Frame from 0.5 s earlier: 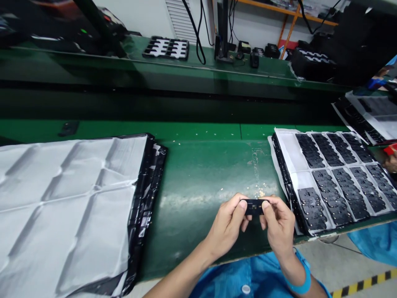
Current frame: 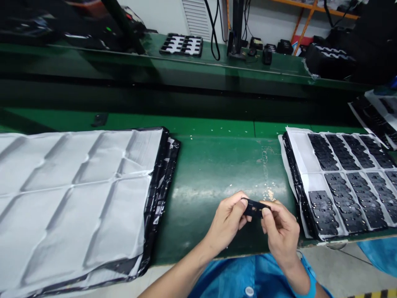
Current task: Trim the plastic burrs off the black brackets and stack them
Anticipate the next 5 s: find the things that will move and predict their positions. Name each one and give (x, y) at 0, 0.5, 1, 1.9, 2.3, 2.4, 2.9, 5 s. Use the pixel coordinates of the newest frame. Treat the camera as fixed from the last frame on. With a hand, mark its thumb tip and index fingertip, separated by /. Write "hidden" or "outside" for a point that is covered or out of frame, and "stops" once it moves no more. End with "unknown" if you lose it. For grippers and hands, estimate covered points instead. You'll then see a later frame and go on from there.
black plastic bracket: (256, 209) (255, 214) (252, 217) (266, 219) (291, 217) (301, 215) (336, 188) hidden
black plastic bracket: (100, 120) (100, 120) (100, 120) (100, 120) (100, 120) (100, 120) hidden (212, 236)
left hand: (248, 196)/(249, 214) (248, 212)/(248, 229) (250, 210)/(241, 228) (258, 205)/(252, 222) (286, 215)/(269, 224) (292, 214)/(275, 222) (327, 184)/(330, 185) (224, 216)/(216, 223)
right hand: (264, 209)/(258, 206) (263, 204)/(259, 214) (262, 209)/(256, 217) (272, 215)/(266, 224) (292, 215)/(282, 219) (300, 216)/(289, 223) (273, 233)/(271, 234) (238, 214)/(240, 197)

